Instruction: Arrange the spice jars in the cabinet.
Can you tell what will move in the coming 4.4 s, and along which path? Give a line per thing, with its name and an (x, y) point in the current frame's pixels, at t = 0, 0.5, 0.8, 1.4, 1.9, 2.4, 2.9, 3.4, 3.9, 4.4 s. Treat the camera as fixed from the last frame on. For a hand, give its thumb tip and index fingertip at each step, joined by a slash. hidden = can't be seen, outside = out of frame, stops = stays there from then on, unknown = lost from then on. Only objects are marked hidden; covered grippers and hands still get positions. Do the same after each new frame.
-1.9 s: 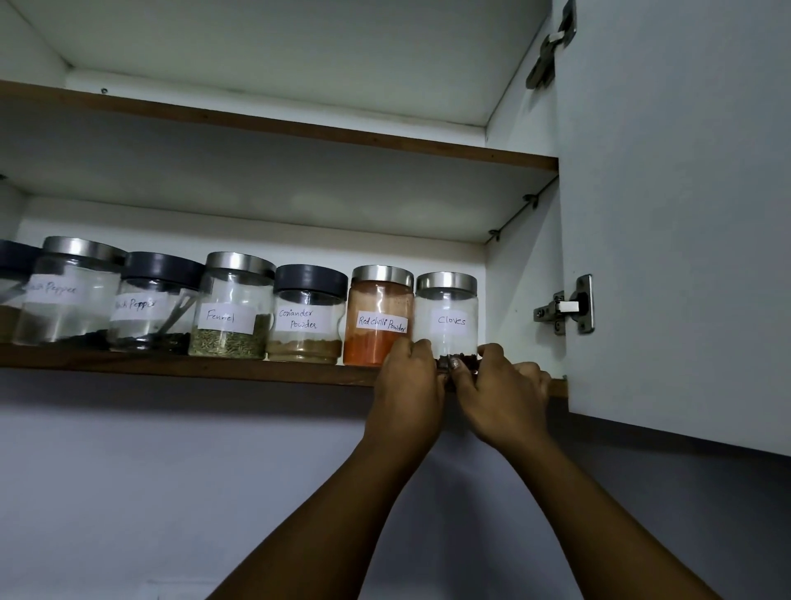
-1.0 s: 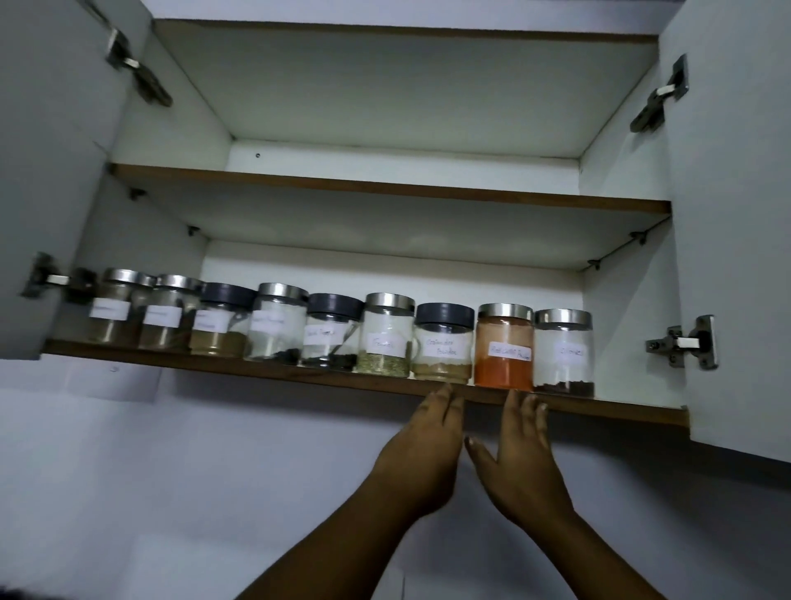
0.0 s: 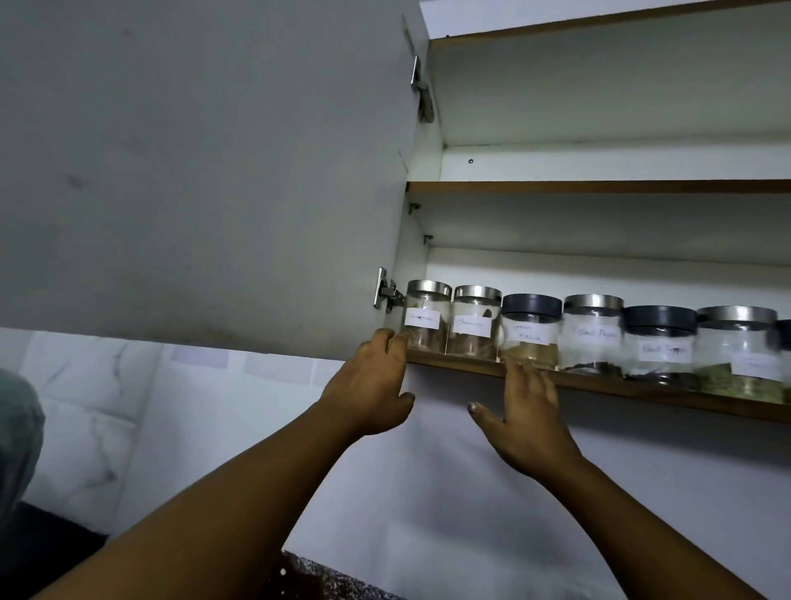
small steel-lid jar of brown spice: (426, 315) (426, 315) (431, 316) (434, 324) (434, 328) (437, 331) (435, 333) (435, 332) (435, 332) (445, 321)
steel-lid cinnamon jar: (473, 323) (473, 323) (471, 324) (477, 325) (473, 329) (472, 334) (467, 334) (467, 334) (468, 334) (472, 345)
left hand: (412, 390)/(404, 331) (414, 334)/(415, 297) (417, 301)/(416, 272) (422, 291)/(439, 275) (432, 286)/(439, 287) (440, 304)/(438, 301) (434, 318)/(436, 316) unknown
right hand: (470, 397)/(508, 348) (461, 338)/(484, 300) (453, 302)/(476, 264) (483, 289)/(468, 284) (468, 291)/(464, 289) (465, 305)/(465, 304) (467, 322)/(466, 324) unknown

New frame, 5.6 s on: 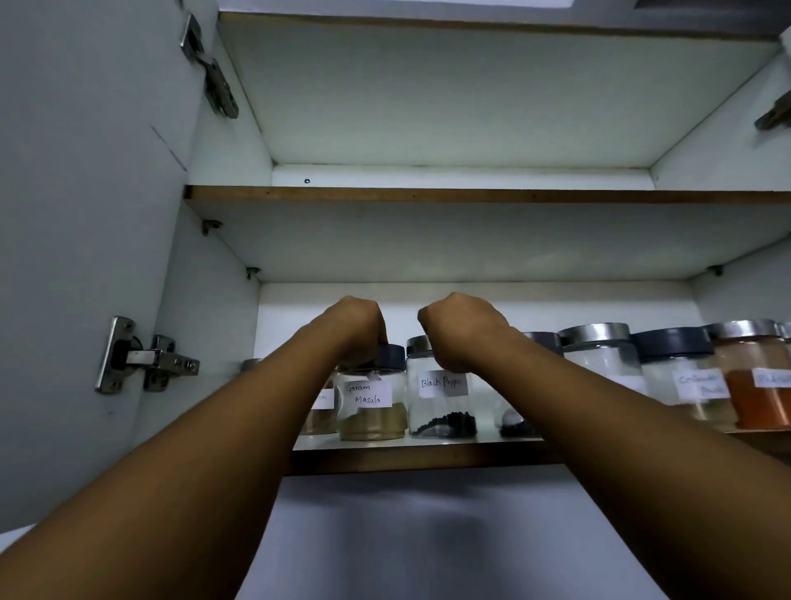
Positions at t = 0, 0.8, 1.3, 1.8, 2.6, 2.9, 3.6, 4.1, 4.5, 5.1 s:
steel-lid black pepper jar: (441, 387) (419, 395) (419, 395) (419, 394) (421, 370) stops
black-lid black pepper jar: (525, 390) (525, 390) (525, 390) (525, 390) (525, 390) (525, 390) (525, 390) (553, 383) (554, 386) (503, 389)
steel-lid fennel jar: (603, 360) (603, 360) (603, 360) (603, 360) (603, 360) (603, 360) (603, 360) (603, 360) (613, 378) (560, 388)
left hand: (367, 344)/(384, 345) (359, 367)/(366, 368) (361, 375)/(390, 375) (358, 379)/(384, 370) (387, 374)/(403, 340) (399, 408)/(401, 357) (471, 422)/(475, 354) (557, 414)/(553, 324) (567, 377)/(566, 323) (490, 352)/(510, 337)
right hand: (443, 337)/(435, 332) (423, 368)/(428, 369) unknown

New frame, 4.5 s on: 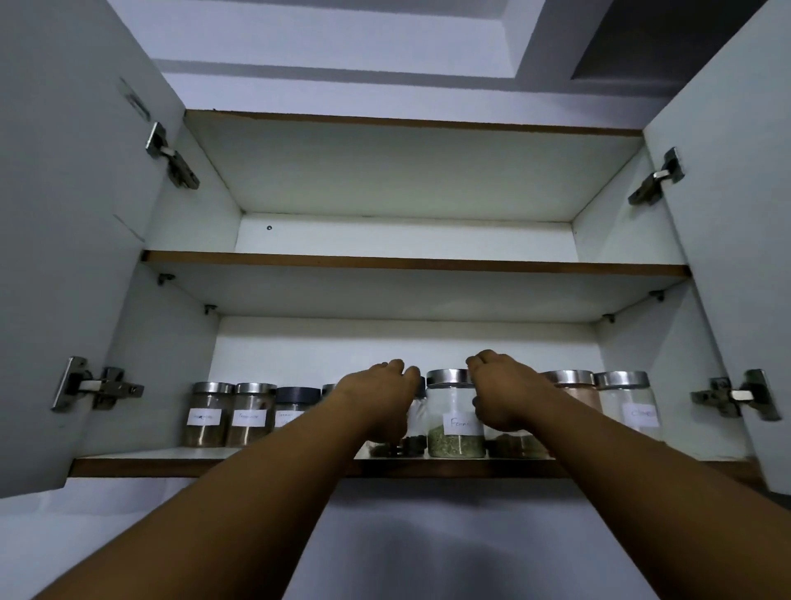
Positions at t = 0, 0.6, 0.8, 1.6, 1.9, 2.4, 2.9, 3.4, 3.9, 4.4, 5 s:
black-lid black pepper jar: (403, 418) (392, 417) (388, 419) (386, 420) (385, 419) (392, 412) stops
steel-lid fennel jar: (455, 413) (441, 419) (435, 420) (426, 422) (425, 420) (437, 423) stops
black-lid coriander powder jar: (514, 439) (514, 439) (514, 439) (514, 439) (514, 439) (514, 439) (513, 418) (524, 421) (495, 422) (484, 427) (493, 422)
steel-lid red chilli powder jar: (573, 393) (573, 393) (573, 393) (573, 393) (573, 393) (573, 393) (576, 422) (585, 418) (547, 423) (524, 428) (521, 423)
left hand: (400, 412)/(413, 370) (375, 387)/(401, 374) (378, 394)/(401, 380) (381, 399)/(392, 390) (383, 397)/(391, 388) (395, 424)/(414, 381) (504, 402)/(497, 375) (525, 381)/(520, 375) (482, 386)/(490, 387) (472, 392)/(474, 393) (500, 392)/(494, 368)
right hand: (476, 395)/(469, 365) (438, 394)/(430, 382) (432, 393)/(425, 385) (436, 408)/(432, 402) (437, 410)/(424, 394) (426, 395)/(412, 364) (508, 365)/(498, 345) (572, 376)/(566, 366) (534, 387)/(543, 387) (518, 400)/(523, 400) (502, 408)/(493, 389)

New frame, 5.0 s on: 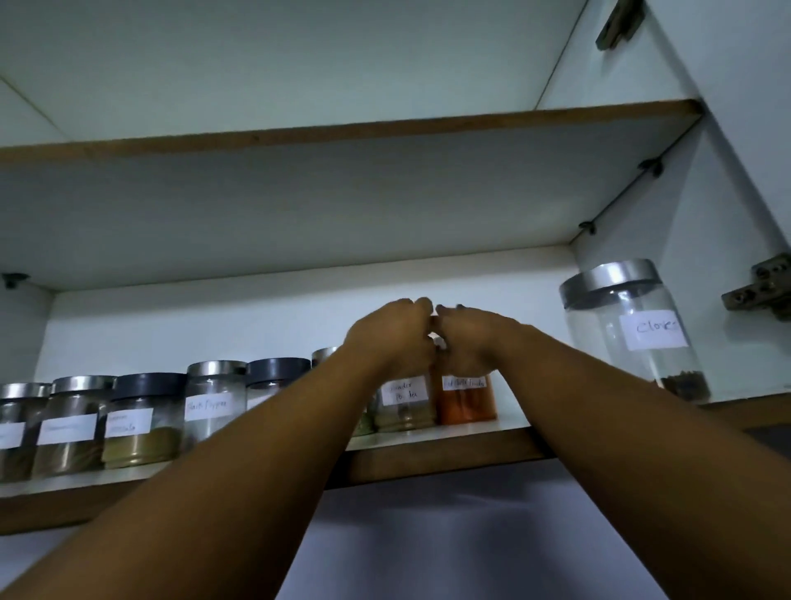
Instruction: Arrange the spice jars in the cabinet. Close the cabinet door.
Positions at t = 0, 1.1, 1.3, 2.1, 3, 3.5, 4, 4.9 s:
steel-lid cloves jar: (633, 332) (584, 351) (555, 361) (517, 373) (515, 359) (515, 359) (515, 359) hidden
left hand: (432, 340)/(424, 308) (460, 401)/(441, 431) (469, 403)/(448, 424) (479, 402)/(455, 435) (469, 398)/(434, 430) (443, 443)/(417, 422) unknown
right hand: (442, 366)/(431, 342) (543, 314)/(558, 286) (544, 329)/(538, 305) (533, 350)/(517, 330) (453, 409)/(450, 405) (485, 411)/(512, 419) unknown

